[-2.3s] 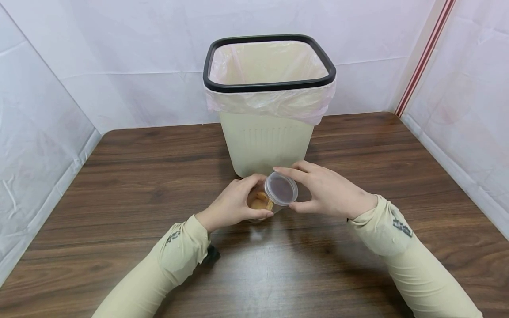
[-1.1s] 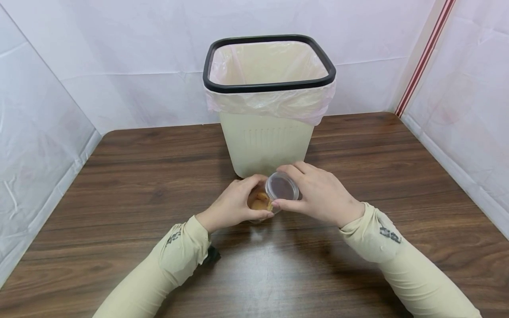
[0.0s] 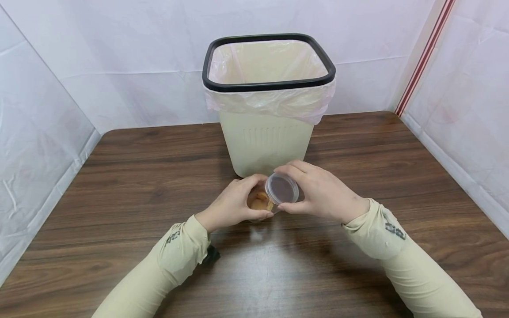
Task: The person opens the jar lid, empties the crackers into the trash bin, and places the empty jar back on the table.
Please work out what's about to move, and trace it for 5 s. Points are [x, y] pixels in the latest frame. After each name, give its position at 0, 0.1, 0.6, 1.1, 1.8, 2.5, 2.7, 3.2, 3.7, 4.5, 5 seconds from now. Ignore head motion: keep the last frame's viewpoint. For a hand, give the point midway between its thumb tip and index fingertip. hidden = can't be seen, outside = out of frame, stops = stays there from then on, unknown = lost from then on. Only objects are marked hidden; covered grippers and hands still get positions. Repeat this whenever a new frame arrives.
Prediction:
clear plastic jar of crackers: [265, 198] [265, 198] [265, 198] [265, 198] [265, 198] [265, 197] [265, 197] [263, 197] [261, 196] [256, 197] [254, 196]
round clear plastic lid: [282, 189] [282, 189] [282, 190] [282, 190] [284, 187] [288, 183] [290, 181] [295, 179] stops
left hand: [267, 197] [267, 196] [268, 196] [268, 196] [266, 196] [264, 195] [263, 195] [259, 195] [257, 194] [253, 193] [250, 193]
right hand: [272, 189] [272, 188] [273, 189] [273, 188] [274, 186] [277, 181] [280, 179] [283, 176] unknown

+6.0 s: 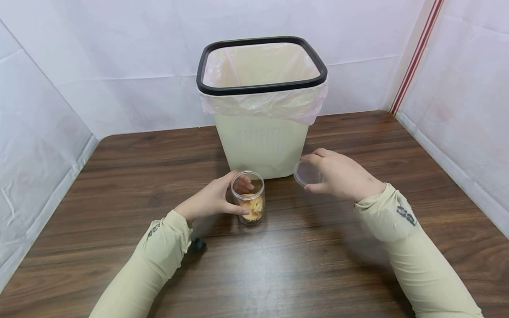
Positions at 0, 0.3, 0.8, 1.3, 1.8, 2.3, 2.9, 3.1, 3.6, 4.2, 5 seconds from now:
round clear plastic lid: [309, 174] [315, 171] [322, 167] [325, 166] [327, 167] [330, 169] stops
right hand: [297, 173] [303, 169] [308, 166] [312, 165] [315, 165] [317, 167] stops

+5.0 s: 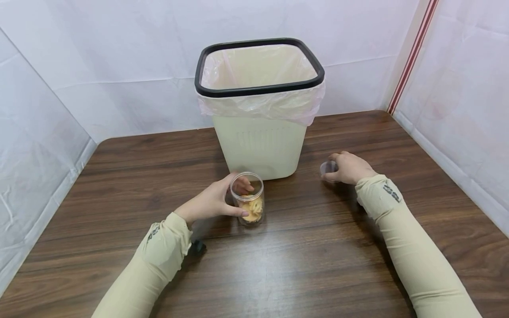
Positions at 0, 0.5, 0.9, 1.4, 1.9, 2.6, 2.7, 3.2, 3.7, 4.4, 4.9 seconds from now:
right hand: [318, 167] [316, 163] [315, 161] [313, 157] [310, 156] [307, 155] [307, 154] [306, 154] [304, 155] [303, 154] [308, 142]

